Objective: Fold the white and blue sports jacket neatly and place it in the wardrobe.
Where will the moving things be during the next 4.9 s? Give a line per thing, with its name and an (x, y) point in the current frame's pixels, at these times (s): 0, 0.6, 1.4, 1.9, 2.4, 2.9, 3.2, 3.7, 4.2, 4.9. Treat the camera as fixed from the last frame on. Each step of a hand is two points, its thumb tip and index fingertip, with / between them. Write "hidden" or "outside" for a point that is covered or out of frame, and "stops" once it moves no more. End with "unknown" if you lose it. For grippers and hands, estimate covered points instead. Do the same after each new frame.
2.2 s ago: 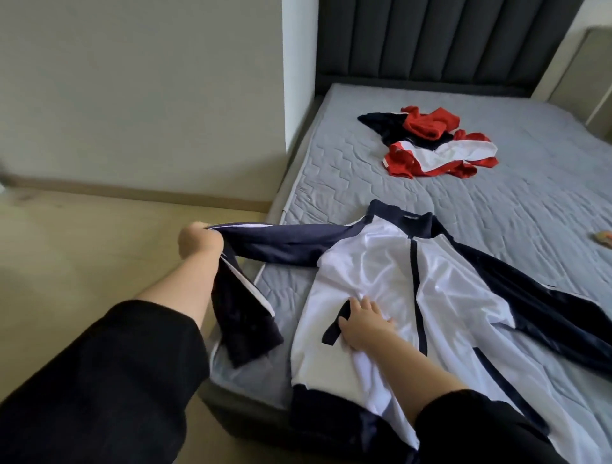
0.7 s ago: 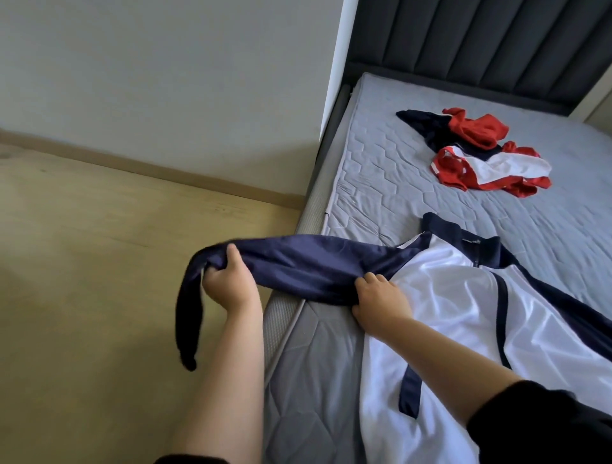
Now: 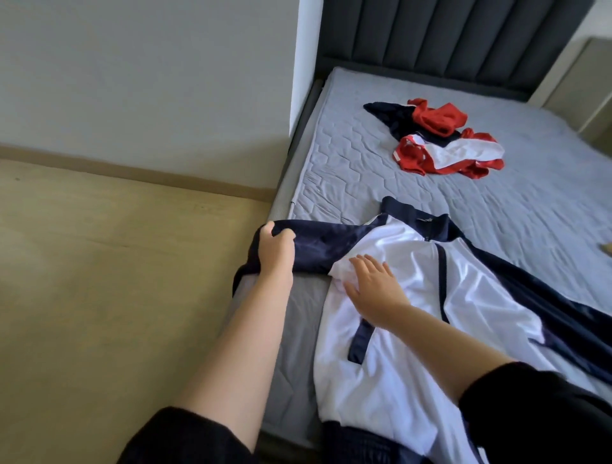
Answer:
white and navy sports jacket: (445, 320) (440, 321) (428, 252) (414, 253) (420, 273) (424, 275) (426, 275) (426, 271) (438, 285) (463, 289)
left hand: (289, 234)/(271, 221) (385, 230)/(383, 217) (393, 150)/(390, 149) (405, 220)/(398, 202) (410, 234)/(405, 216) (510, 302)/(504, 282) (558, 342)/(549, 310) (547, 341)/(548, 311) (539, 366)/(524, 332) (454, 387)/(447, 351)
right hand: (345, 277)/(351, 254) (459, 251)/(463, 243) (483, 168)/(477, 172) (423, 222)/(433, 212) (443, 249)/(450, 237) (565, 315)/(583, 306) outside outside (567, 335)/(556, 344) (489, 369)/(494, 356)

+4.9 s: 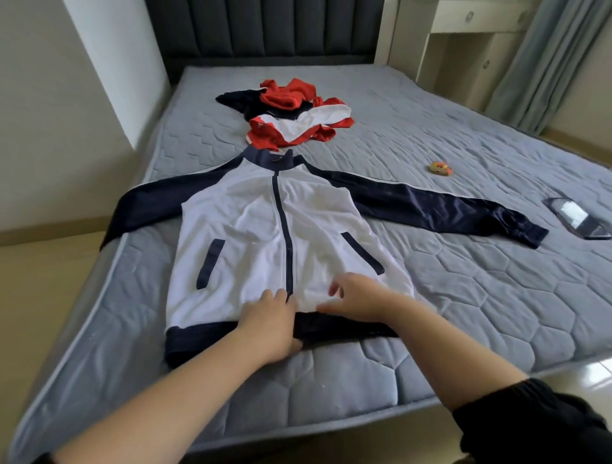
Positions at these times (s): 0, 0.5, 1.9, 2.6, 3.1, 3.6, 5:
white and navy sports jacket: (286, 244) (284, 248) (286, 260) (285, 252) (284, 243) (288, 241) (285, 256)
left hand: (297, 335)/(291, 305) (257, 335)/(277, 321) (215, 310)/(214, 307) (167, 270)/(174, 271) (124, 235)/(136, 234) (70, 218)/(62, 220) (281, 246)/(285, 246)
right hand: (319, 306)/(330, 292) (348, 329)/(341, 330) (296, 288)/(303, 263) (234, 254)/(242, 229) (195, 257)/(208, 228) (197, 257)/(209, 231) (346, 246)/(345, 244)

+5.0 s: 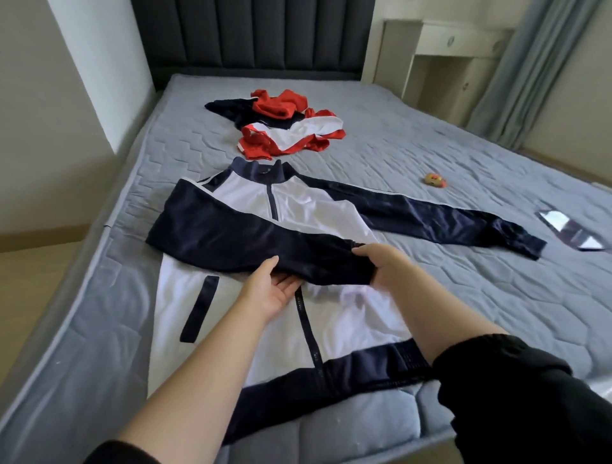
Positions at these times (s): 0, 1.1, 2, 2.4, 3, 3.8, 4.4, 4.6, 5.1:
left hand: (283, 257)/(287, 257) (320, 305)/(328, 292) (188, 235)/(197, 228) (183, 251)/(164, 228) (154, 247)/(159, 251) (215, 256)/(201, 234) (250, 251)/(243, 224) (337, 249)/(324, 225) (347, 267)/(344, 247)
right hand: (351, 258)/(349, 255) (409, 293)/(413, 290) (231, 238)/(237, 222) (239, 248)/(248, 230) (243, 249)/(252, 230) (299, 252)/(314, 235) (366, 259)/(375, 252) (392, 246)/(384, 254) (421, 224)/(420, 225)

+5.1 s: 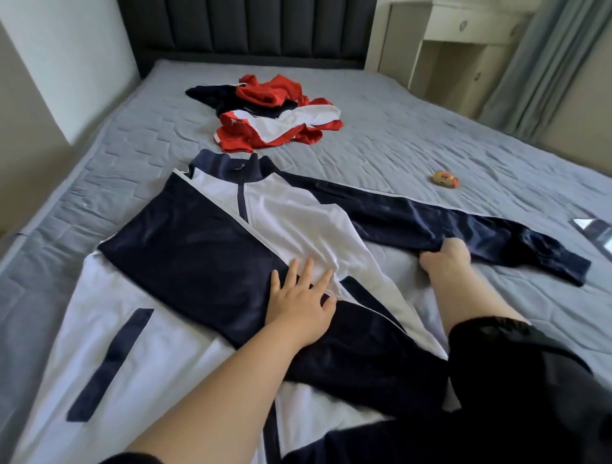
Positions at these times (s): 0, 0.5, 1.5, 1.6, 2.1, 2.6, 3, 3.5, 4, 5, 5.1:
white and navy sports jacket: (258, 297) (250, 299) (234, 322) (235, 321) (230, 326) (244, 314) (239, 314) (225, 327) (209, 332) (255, 299) (259, 294)
left hand: (331, 291)/(329, 263) (128, 259)/(162, 239) (108, 356)/(117, 369) (119, 348)/(164, 341) (133, 309)/(158, 309) (201, 320)/(184, 318) (180, 326)/(191, 303) (164, 311)/(170, 306) (128, 318)/(148, 325) (236, 246)/(216, 205) (245, 247)/(220, 212)
right hand: (428, 234)/(427, 236) (274, 295)/(256, 295) (269, 285)/(282, 288) (273, 281)/(283, 285) (227, 298)/(216, 290) (286, 277)/(291, 290) (236, 326)/(242, 338) (192, 336)/(171, 327) (86, 416)/(53, 423) (313, 209)/(305, 221) (323, 196)/(315, 215)

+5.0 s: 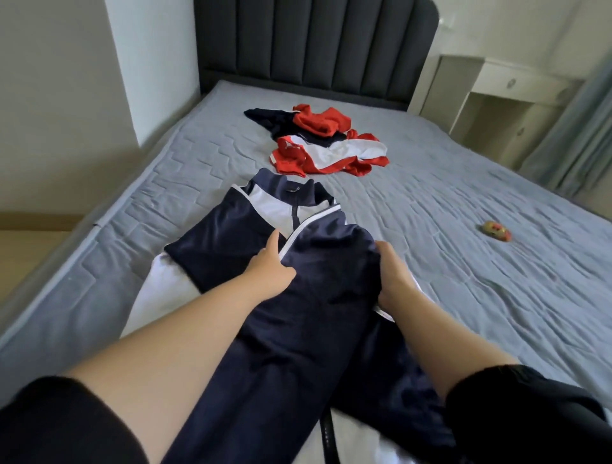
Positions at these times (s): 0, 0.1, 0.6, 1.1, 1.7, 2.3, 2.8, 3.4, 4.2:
white and navy sports jacket: (301, 325) (305, 321) (301, 325) (300, 317) (304, 319) (311, 307) (299, 317) (308, 328) (301, 336)
left hand: (292, 269)/(277, 225) (300, 270)/(278, 232) (292, 281)/(296, 267) (259, 264)/(257, 263) (367, 197)/(348, 208) (340, 207)/(335, 196) (344, 273)/(346, 253) (274, 321)/(254, 269) (260, 388)/(263, 327)
right hand: (371, 243)/(359, 253) (384, 232)/(370, 249) (387, 264)/(384, 264) (407, 260)/(390, 268) (389, 270)/(388, 272) (394, 267)/(392, 275) (400, 262)/(393, 273) (368, 278)/(370, 301) (315, 343)/(329, 311)

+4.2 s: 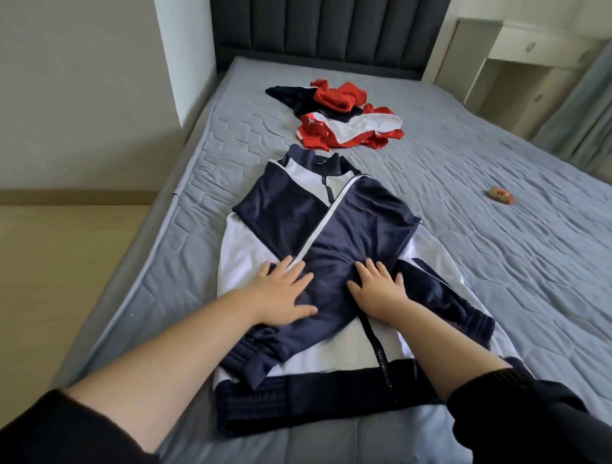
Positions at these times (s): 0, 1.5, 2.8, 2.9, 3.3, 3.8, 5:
white and navy sports jacket: (339, 273) (343, 273) (344, 270) (344, 270) (336, 271) (332, 258) (334, 253)
left hand: (315, 304)/(311, 267) (342, 252)/(333, 225) (344, 252)/(335, 224) (343, 252)/(334, 224) (310, 212)/(304, 191) (307, 213)/(300, 191) (275, 198)/(280, 193)
right hand: (350, 278)/(359, 257) (362, 234)/(364, 217) (340, 211)/(347, 190) (340, 213)/(350, 194) (337, 214)/(349, 197) (329, 177)/(333, 166) (339, 192)/(332, 190)

